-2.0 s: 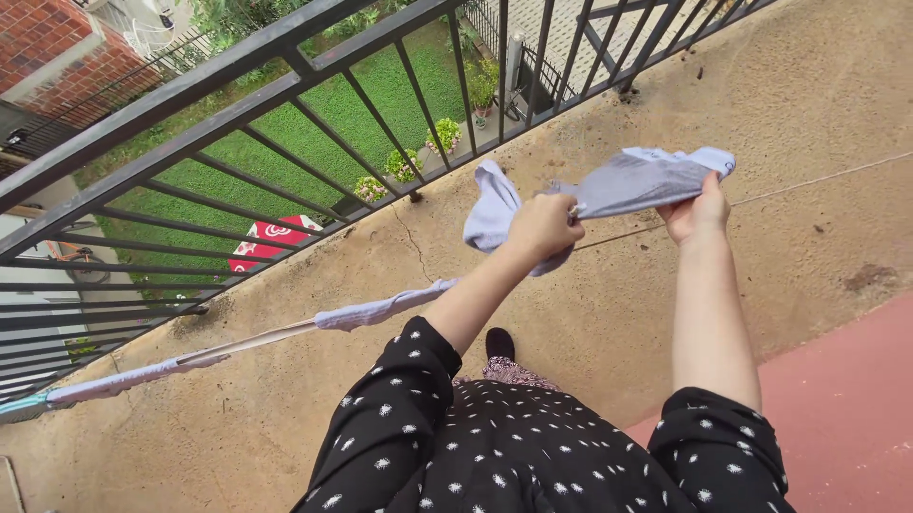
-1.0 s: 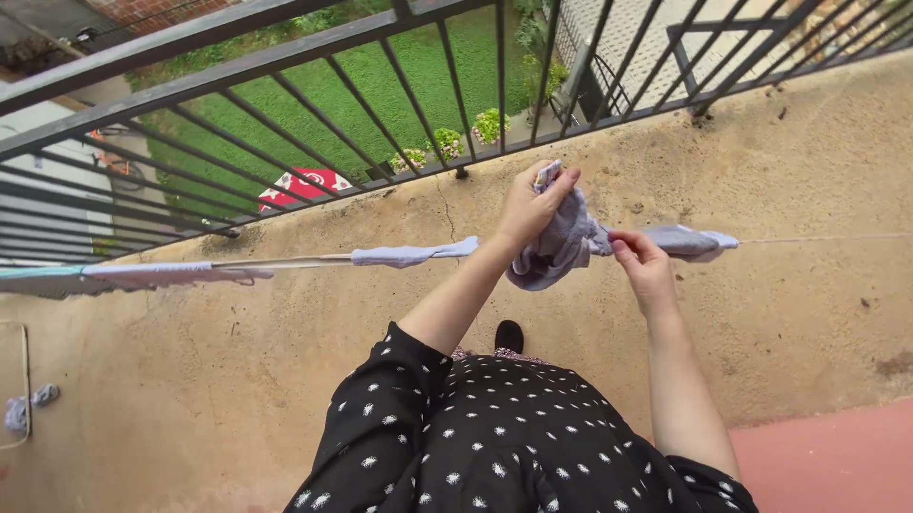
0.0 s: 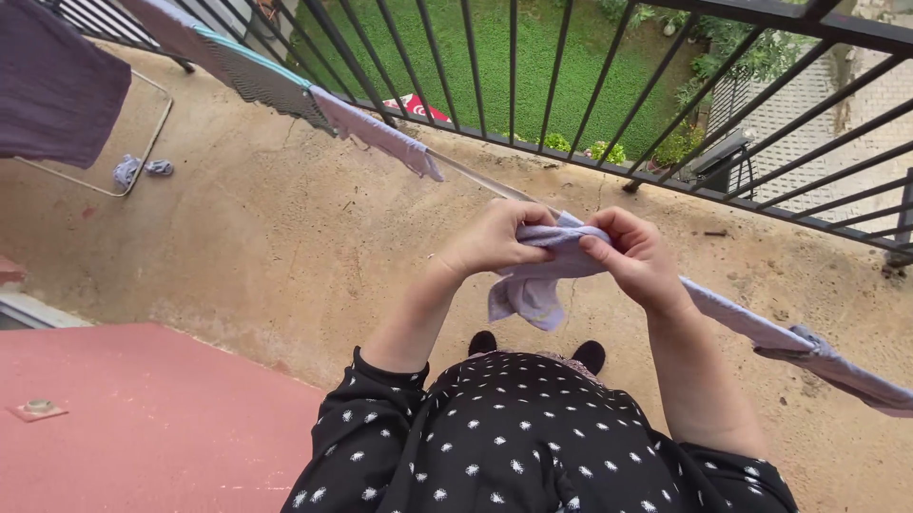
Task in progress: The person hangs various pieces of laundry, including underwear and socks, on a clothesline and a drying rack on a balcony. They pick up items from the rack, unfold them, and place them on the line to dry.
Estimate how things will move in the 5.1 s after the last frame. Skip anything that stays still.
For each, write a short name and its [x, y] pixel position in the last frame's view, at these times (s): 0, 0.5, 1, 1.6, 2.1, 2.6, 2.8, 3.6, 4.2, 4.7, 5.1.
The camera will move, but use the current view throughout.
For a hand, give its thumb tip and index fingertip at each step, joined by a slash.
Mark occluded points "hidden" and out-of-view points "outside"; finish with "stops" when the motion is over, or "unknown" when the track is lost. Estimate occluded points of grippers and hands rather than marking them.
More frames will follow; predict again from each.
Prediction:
lavender cloth: [542, 268] [491, 292] [477, 238] [504, 152] [541, 119] [525, 203] [500, 213] [511, 187] [511, 187] hidden hidden
left hand: [548, 261]/[559, 236] [467, 294]/[477, 276] [356, 203]/[360, 195] [381, 74]/[400, 68] [465, 30]/[474, 21] [477, 181]/[482, 167] [455, 197]/[458, 193] [270, 231]/[275, 229] [146, 210]/[156, 208] outside/[1, 121] outside
right hand: [588, 242]/[587, 231] [491, 280]/[485, 268] [581, 198]/[579, 188] [623, 129]/[614, 115] [638, 73]/[638, 66] [551, 191]/[554, 179] [524, 227]/[533, 215] [514, 232]/[532, 210] [429, 200]/[434, 203] [265, 114]/[268, 117] outside

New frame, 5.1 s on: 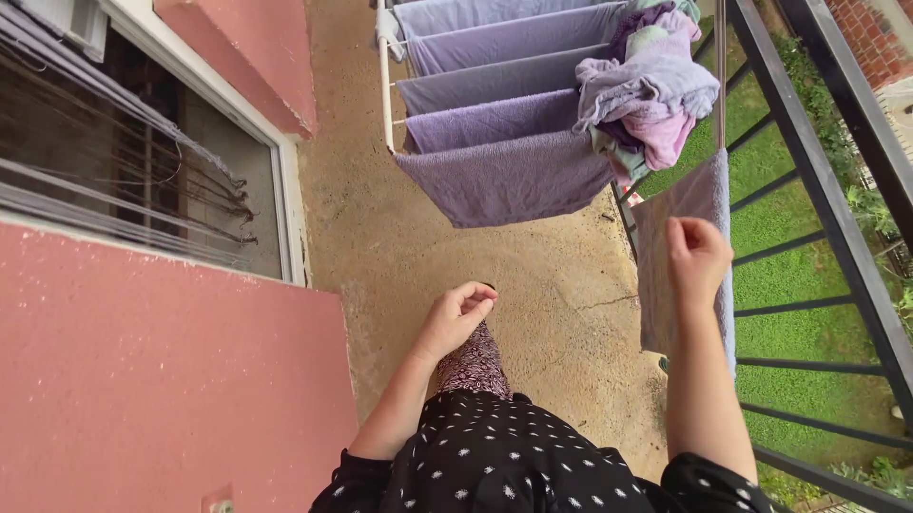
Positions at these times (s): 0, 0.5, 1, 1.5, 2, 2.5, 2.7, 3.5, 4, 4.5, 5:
bundle of pink and lilac laundry: [649, 93] [644, 94] [540, 60] [482, 79] [571, 20] [485, 51] [497, 66] [503, 60] [433, 50] [482, 34] [612, 179]
small pink garment: hidden hidden hidden hidden hidden hidden [633, 141] [633, 141] [651, 84] [769, 73] [704, 321]
small crumpled mint garment: [678, 11] [678, 11] [678, 11] [678, 11] [678, 11] [678, 11] [678, 11] [678, 11] [655, 34] [762, 30] [730, 255]
mint green terry cloth: hidden [646, 47] [646, 47] [646, 47] [646, 47] [644, 52] [667, 27] [483, 4] outside outside [573, 241]
dark purple garment: [635, 29] [635, 29] [635, 29] [635, 29] [635, 29] [611, 70] [639, 71] [562, 71] [498, 49] [568, 116] [666, 211]
left hand: [490, 302]/[496, 295] [497, 148]/[504, 148] [523, 48]/[528, 56] [484, 54]/[473, 46] [542, 29]/[552, 24] [488, 43]/[479, 27] [486, 59]/[484, 43] [495, 39]/[491, 61] [417, 39]/[421, 27] [488, 62]/[460, 68] [585, 188]/[616, 178]
right hand: [671, 224]/[670, 223] [700, 94]/[700, 80] [530, 104]/[526, 91] [658, 85]/[658, 75] [554, 46]/[552, 36] [624, 157]/[660, 115] [686, 109]/[704, 85] [567, 83]/[572, 59] [623, 114]/[659, 91] [756, 63]/[786, 40] [688, 306]/[733, 294]

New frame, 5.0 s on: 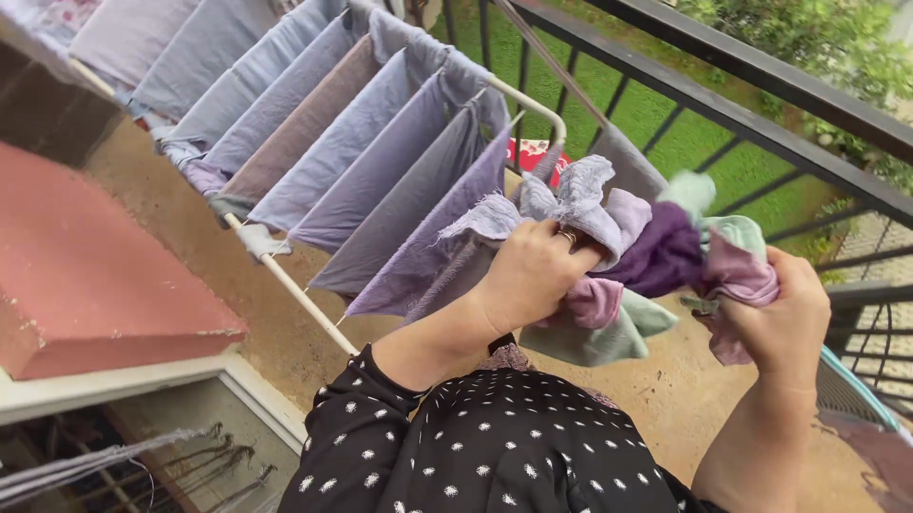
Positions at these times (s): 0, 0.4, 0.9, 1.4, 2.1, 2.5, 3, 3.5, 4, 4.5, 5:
bundle of pink and lilac laundry: [592, 256] [712, 397] outside outside outside outside outside outside outside outside outside
small pink garment: [739, 285] [799, 450] outside outside outside outside outside hidden outside outside outside
small crumpled mint garment: [730, 235] [871, 474] outside outside hidden hidden hidden hidden hidden outside outside
mint green terry cloth: [606, 335] [700, 441] outside outside outside outside outside outside outside outside outside
dark purple garment: [659, 249] [734, 395] outside outside outside outside outside outside outside outside hidden
left hand: [571, 275]/[593, 253] [692, 374]/[763, 360] outside outside outside outside outside outside outside outside outside
right hand: [726, 293]/[751, 255] [806, 478]/[834, 447] outside outside outside outside outside unknown

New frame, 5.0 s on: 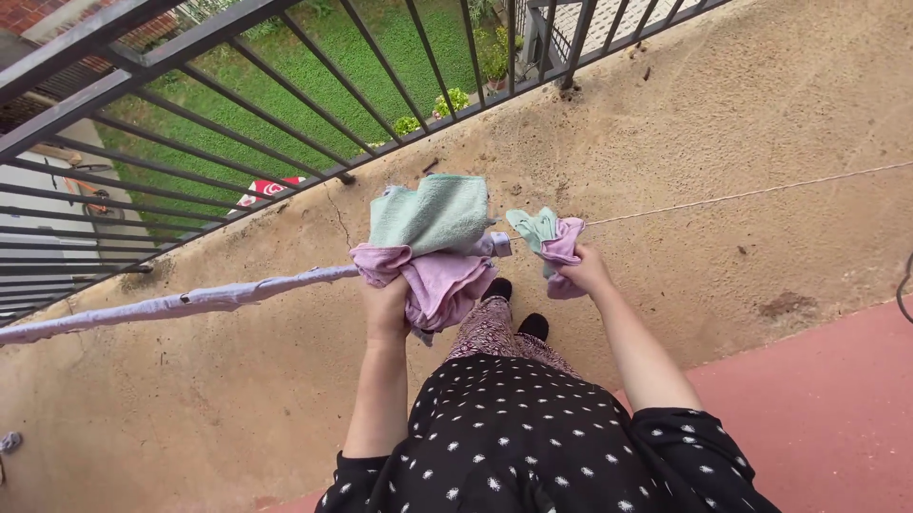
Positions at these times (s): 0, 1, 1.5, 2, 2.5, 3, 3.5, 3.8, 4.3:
bundle of pink and lilac laundry: [435, 268] [426, 246] [432, 240] [471, 228] [505, 218] [549, 214] [571, 204] [583, 195] [580, 182]
small pink garment: [565, 256] [564, 241] [583, 213] [589, 226] stops
mint green terry cloth: [431, 214] [422, 188] [430, 180] [475, 160] [516, 152] [578, 148] [638, 128] [637, 128] [619, 108]
dark purple garment: hidden hidden hidden hidden hidden hidden hidden [639, 200] [630, 171]
left hand: [429, 270]/[404, 239] [428, 255]/[410, 229] [435, 246]/[419, 222] [469, 227]/[454, 205] [501, 214]/[491, 192] [539, 200]/[535, 177] [569, 170]/[569, 149] [584, 169]/[587, 152] [565, 145]/[574, 144]
right hand: [556, 272]/[560, 249] [573, 252]/[578, 245] [612, 201]/[610, 194] [612, 226]/[625, 204] [611, 206]/[616, 197] [615, 147]/[619, 153] [707, 89]/[700, 95] [657, 120]/[717, 97] [625, 197]/[637, 185]

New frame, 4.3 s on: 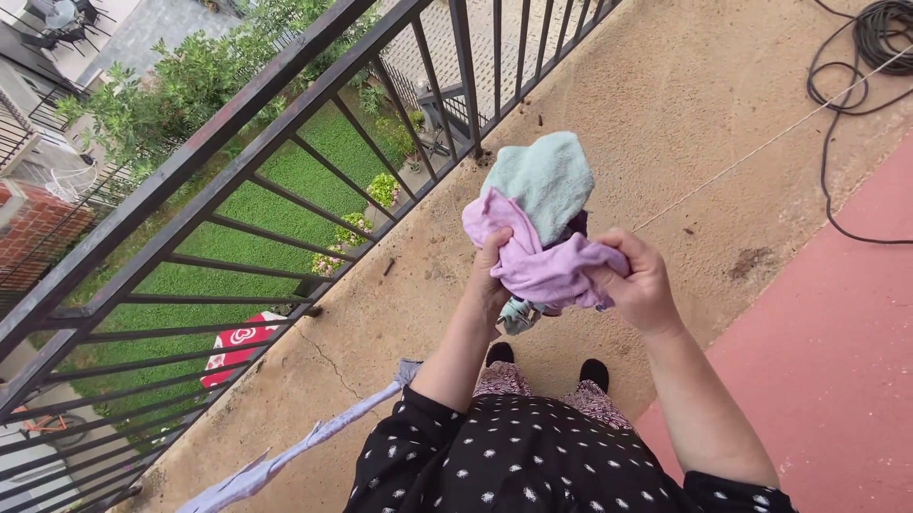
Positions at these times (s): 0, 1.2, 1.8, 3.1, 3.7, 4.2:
bundle of pink and lilac laundry: [539, 256] [688, 290] [606, 249] [664, 211] [768, 151] [734, 201]
mint green terry cloth: [542, 181] [737, 220] [791, 69] [808, 93] [835, 96] [835, 96]
dark purple garment: [575, 227] hidden [629, 199] [673, 160] [784, 97] [820, 129]
left hand: [511, 227]/[517, 219] [692, 280]/[665, 247] [604, 244]/[594, 228] [654, 202]/[636, 192] [771, 146]/[740, 132] [725, 177]/[708, 167]
right hand: [586, 263]/[591, 250] [799, 226]/[799, 209] [835, 54]/[836, 38] [843, 67]/[856, 66] [837, 103]/[828, 73] outside/[906, 70]

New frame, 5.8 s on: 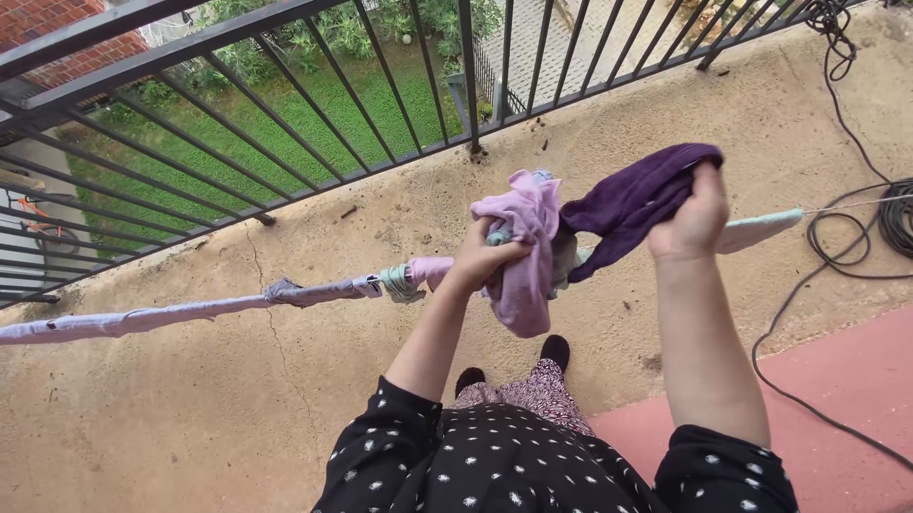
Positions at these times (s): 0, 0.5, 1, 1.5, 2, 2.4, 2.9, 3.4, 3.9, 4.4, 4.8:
bundle of pink and lilac laundry: [524, 249] [552, 266] [632, 236] [699, 148] [758, 75] [854, 12] outside outside outside outside outside
dark purple garment: [635, 200] [717, 192] [763, 203] outside [833, 246] outside outside outside outside outside outside
left hand: [534, 251]/[519, 217] [543, 290]/[553, 272] [619, 247]/[624, 231] [693, 153]/[693, 128] [746, 67]/[741, 37] [850, 20]/outside [909, 12]/outside outside outside outside outside
right hand: [693, 159]/[690, 160] [734, 160]/[729, 157] [870, 207]/[869, 190] outside [904, 239]/[897, 216] outside outside outside outside outside outside

